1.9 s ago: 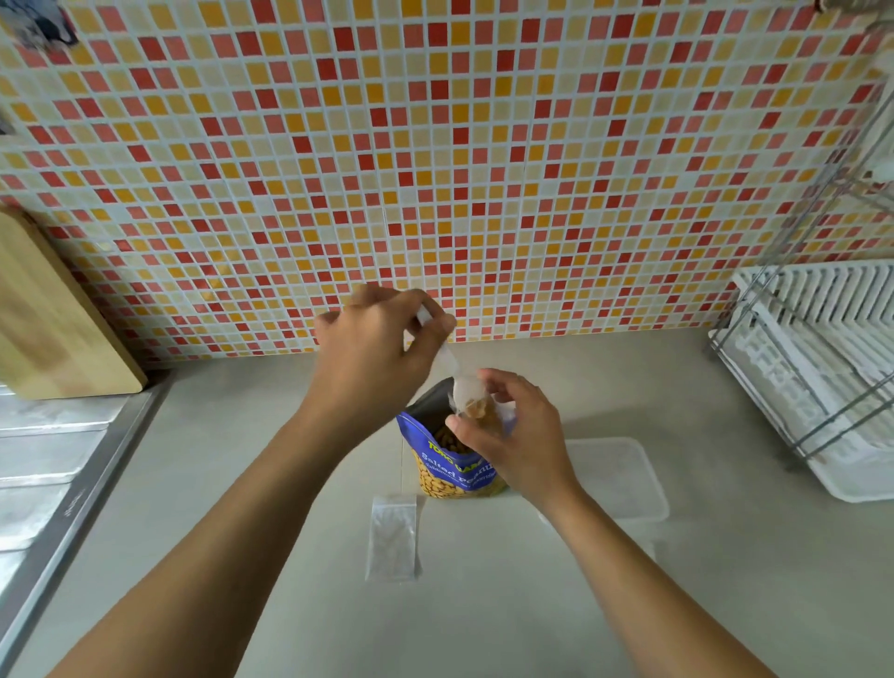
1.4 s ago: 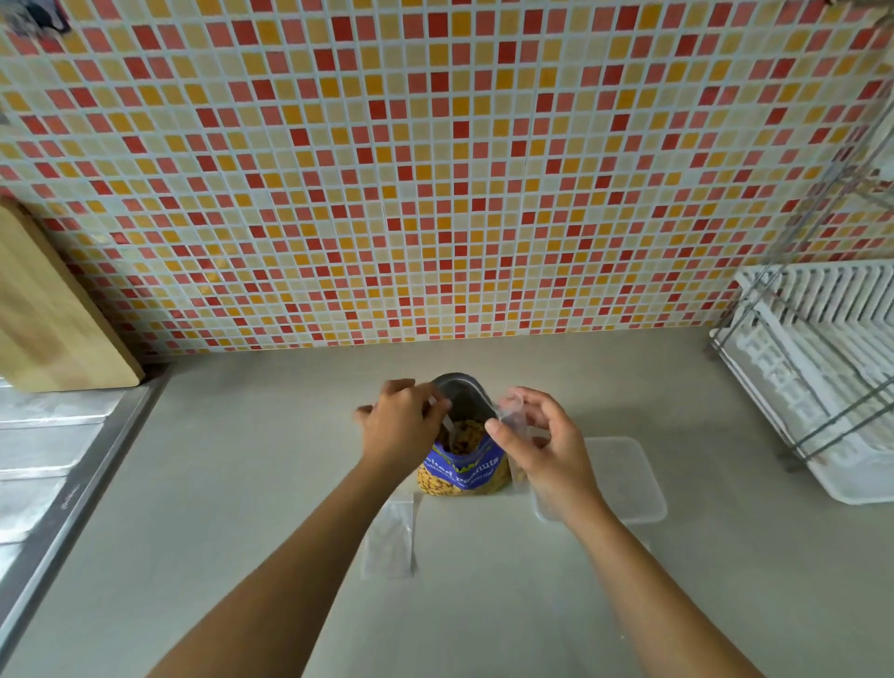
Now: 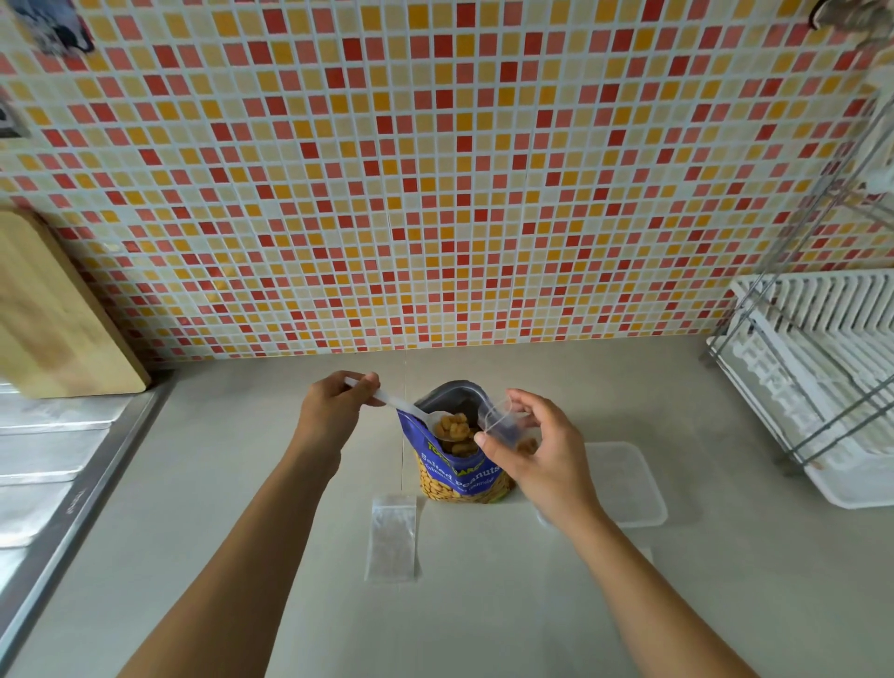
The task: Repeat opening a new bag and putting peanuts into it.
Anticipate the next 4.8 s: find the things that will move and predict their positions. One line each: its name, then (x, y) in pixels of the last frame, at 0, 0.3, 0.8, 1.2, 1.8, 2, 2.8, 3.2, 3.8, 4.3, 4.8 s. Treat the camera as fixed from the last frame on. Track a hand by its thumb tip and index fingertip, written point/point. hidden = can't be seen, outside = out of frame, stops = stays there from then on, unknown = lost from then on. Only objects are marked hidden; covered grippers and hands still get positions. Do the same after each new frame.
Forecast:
white plastic spoon: (407, 407) (410, 410) (402, 392) (455, 437) (448, 416) (441, 411) (411, 374) (451, 347) (451, 436) (435, 426) (435, 426)
small clear zip bag: (508, 428) (515, 430) (509, 430) (510, 434) (526, 435) (531, 433) (503, 424) (493, 418) (553, 451) (567, 494) (581, 598)
left hand: (372, 369)/(382, 387) (373, 381)/(379, 393) (361, 357)/(371, 370) (448, 408)/(447, 412) (418, 386)/(427, 396) (404, 380)/(415, 391) (375, 339)/(382, 352) (453, 305)/(447, 318) (453, 395)/(444, 387) (557, 526)/(563, 527) (578, 621)/(574, 659)
right hand: (478, 435)/(506, 389) (483, 441)/(510, 394) (479, 439)/(506, 391) (482, 439)/(504, 400) (496, 439)/(514, 401) (504, 436)/(525, 397) (470, 441)/(497, 390) (460, 421)/(486, 381) (533, 436)/(569, 414) (568, 479)/(586, 466) (601, 573)/(603, 574)

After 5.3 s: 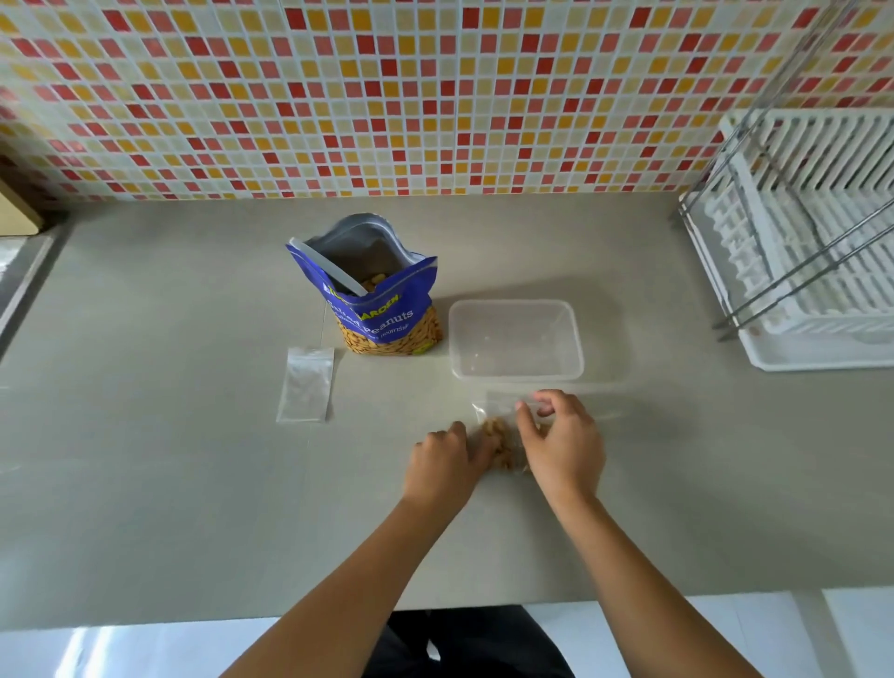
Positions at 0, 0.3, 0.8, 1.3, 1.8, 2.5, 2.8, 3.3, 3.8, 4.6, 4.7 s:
small clear zip bag: (306, 384) (306, 384) (306, 384) (308, 383) (293, 388) (284, 398) (278, 396) (277, 372) (327, 346) (365, 332) (372, 330)
left hand: (486, 428)/(461, 449) (381, 398)/(380, 428) (297, 398)/(280, 414) (287, 392)/(279, 405) (283, 397)/(272, 412) (273, 398)/(264, 400) (257, 400)/(259, 402) (279, 390)/(272, 388) (288, 351)/(280, 330) (307, 331)/(314, 324) (312, 330)/(320, 324)
right hand: (525, 402)/(534, 398) (446, 406)/(448, 410) (360, 431)/(383, 399) (359, 426)/(386, 388) (359, 426)/(387, 388) (354, 425)/(382, 380) (354, 426)/(382, 381) (305, 375)/(327, 374) (355, 345)/(358, 333) (389, 328)/(395, 297) (393, 325)/(403, 300)

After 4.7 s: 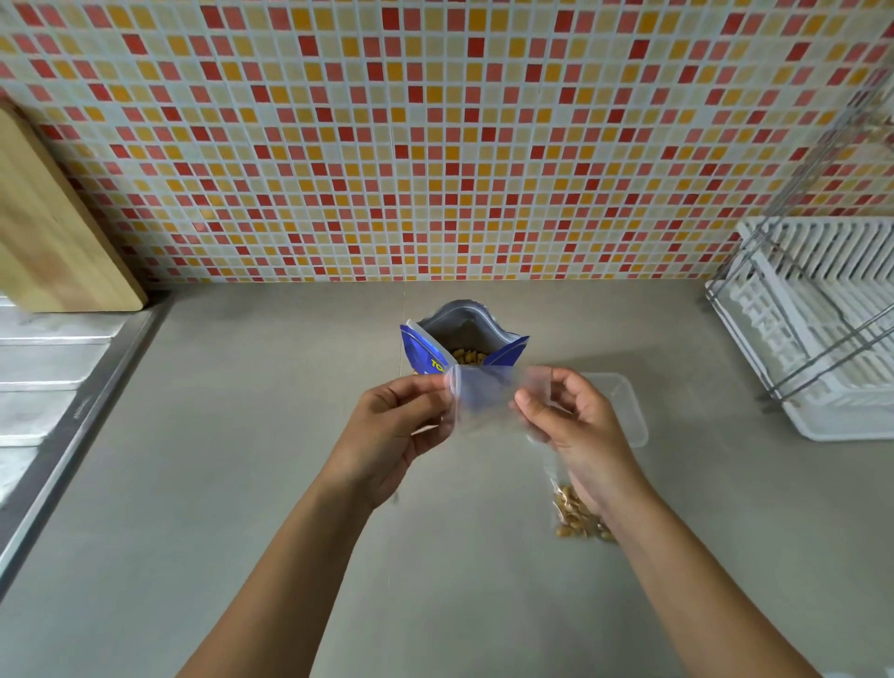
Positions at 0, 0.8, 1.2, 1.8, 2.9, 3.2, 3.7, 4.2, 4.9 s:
white plastic spoon: (432, 344) (432, 344) (432, 344) (454, 353) (451, 338) (439, 332) (408, 310) (451, 281) (454, 352)
small clear zip bag: (496, 398) (487, 406) (486, 402) (509, 369) (517, 366) (523, 362) (509, 348) (490, 340) (524, 358)
left hand: (450, 398)/(459, 393) (449, 395)/(459, 401) (457, 376)/(459, 383) (441, 323)/(442, 317) (418, 300)/(431, 314) (399, 293)/(410, 305) (360, 273)/(373, 281) (433, 218)/(439, 236) (447, 311)/(445, 321)
right hand: (515, 395)/(524, 373) (444, 450)/(472, 353) (452, 423)/(470, 371) (480, 374)/(496, 334) (489, 376)/(501, 334) (497, 370)/(508, 333) (476, 361)/(505, 322) (454, 346)/(479, 311) (497, 351)/(516, 322)

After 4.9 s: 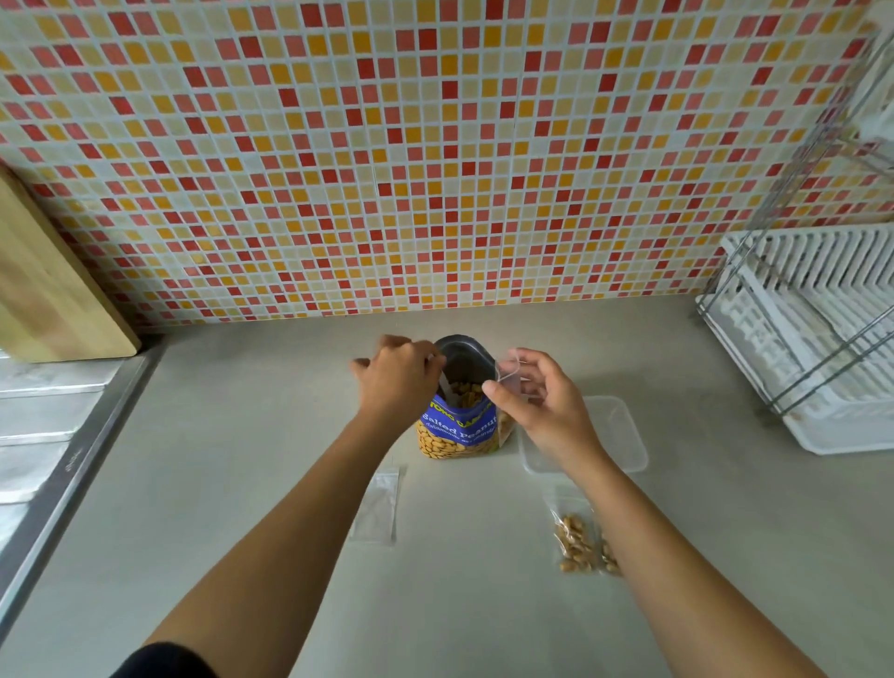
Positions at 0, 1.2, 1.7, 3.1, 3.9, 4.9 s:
white plastic spoon: (446, 386) (442, 371) (415, 364) (445, 378) (427, 371) (427, 371)
small clear zip bag: (514, 390) (517, 400) (521, 395) (525, 379) (540, 393) (551, 546)
left hand: (436, 346)/(435, 355) (406, 340)/(415, 346) (368, 333)/(377, 340) (436, 334)/(429, 342) (508, 387)/(519, 395) (523, 530)/(502, 529)
right hand: (486, 386)/(505, 354) (489, 400)/(507, 362) (490, 395)/(517, 351) (501, 350)/(534, 336) (550, 348)/(554, 348) (554, 502)/(566, 494)

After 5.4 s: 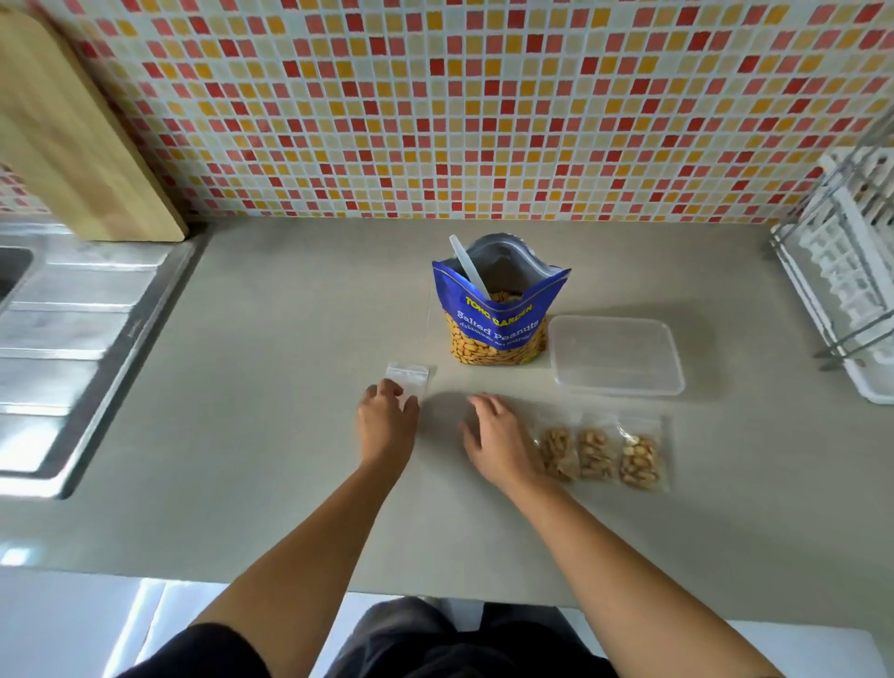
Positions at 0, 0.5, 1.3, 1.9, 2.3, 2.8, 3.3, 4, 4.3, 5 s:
small clear zip bag: (407, 383) (385, 389) (389, 378) (451, 366) (494, 322) (519, 270) (530, 274) (527, 264) (525, 281) (515, 286)
left hand: (406, 400)/(392, 395) (380, 407)/(375, 418) (395, 387)/(389, 375) (438, 357)/(432, 353) (464, 313)/(461, 302) (478, 272)/(498, 270) (494, 268)/(512, 266) (485, 275)/(498, 284) (486, 275)/(499, 289) (464, 282)/(478, 281)
right hand: (462, 425)/(471, 398) (439, 442)/(453, 394) (445, 397)/(451, 391) (478, 370)/(471, 359) (507, 326)/(528, 294) (544, 274)/(568, 241) (549, 276)/(564, 244) (561, 275)/(565, 263) (548, 286)/(539, 283) (565, 288)/(549, 279)

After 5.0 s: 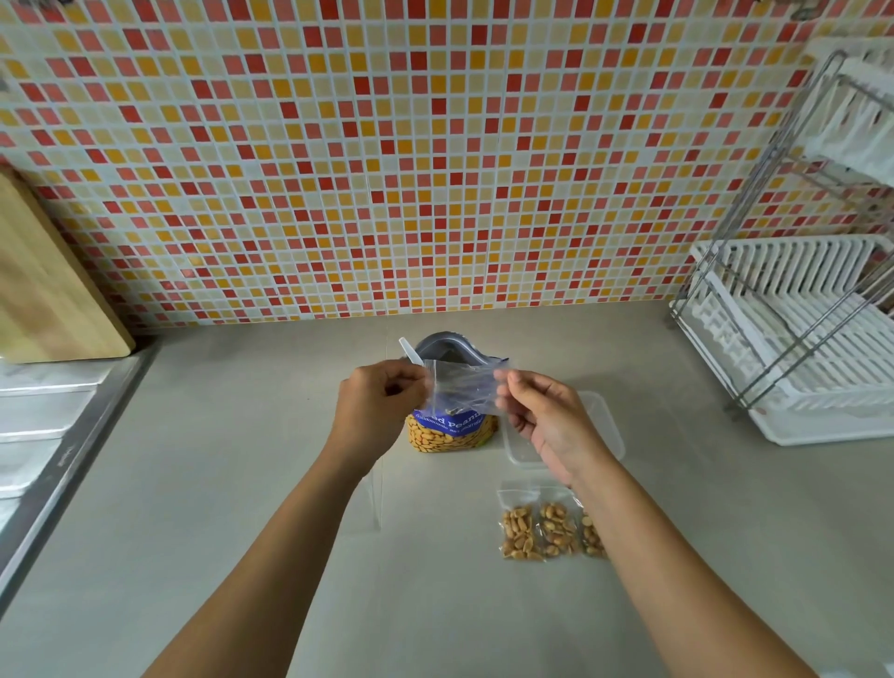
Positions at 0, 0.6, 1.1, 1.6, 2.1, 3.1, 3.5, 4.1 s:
white plastic spoon: (411, 351) (411, 351) (428, 375) (435, 363) (430, 358) (439, 373) (431, 363) (401, 350)
small clear zip bag: (462, 387) (468, 398) (494, 373) (506, 378) stops
left hand: (419, 381)/(431, 380) (435, 386)/(447, 386) (420, 332)/(416, 342) (424, 336)/(401, 338) (422, 322)/(414, 322) (417, 347)/(422, 355) (395, 337)/(402, 344) (359, 332)/(363, 333)
right hand: (508, 378)/(493, 372) (435, 434)/(456, 353) (465, 391)/(480, 350) (478, 390)/(494, 353) (482, 386)/(497, 349) (473, 396)/(485, 359) (474, 399)/(487, 360) (472, 385)/(500, 344)

